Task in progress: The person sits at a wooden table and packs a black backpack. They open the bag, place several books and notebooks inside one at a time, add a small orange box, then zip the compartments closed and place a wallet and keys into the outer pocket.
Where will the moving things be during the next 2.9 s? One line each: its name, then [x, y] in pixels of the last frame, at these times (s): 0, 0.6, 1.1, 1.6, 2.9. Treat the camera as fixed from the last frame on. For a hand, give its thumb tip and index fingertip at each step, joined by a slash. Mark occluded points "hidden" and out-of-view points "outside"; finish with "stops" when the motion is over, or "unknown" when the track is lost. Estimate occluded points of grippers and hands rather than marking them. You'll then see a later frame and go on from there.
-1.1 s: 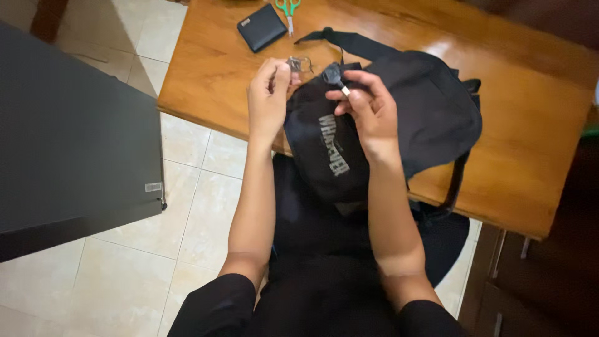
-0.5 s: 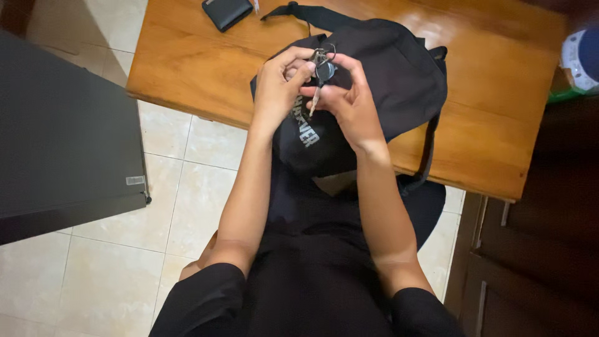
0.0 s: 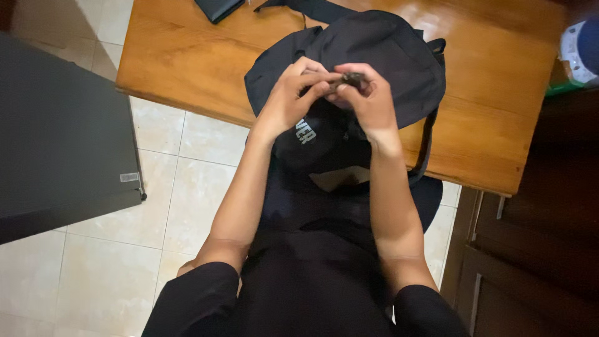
black wallet: [218, 7] [218, 7] [218, 7] [218, 7] [370, 62]
black backpack: [354, 75] [351, 79] [343, 77] [339, 68] [328, 80]
left hand: [327, 86]/[333, 76] [305, 112]/[306, 104] [260, 59]/[253, 45] [220, 18]/[208, 28] [288, 93]/[288, 84]
right hand: [340, 83]/[339, 68] [317, 94]/[319, 85] [278, 71]/[276, 57] [239, 56]/[238, 45] [344, 81]/[385, 59]

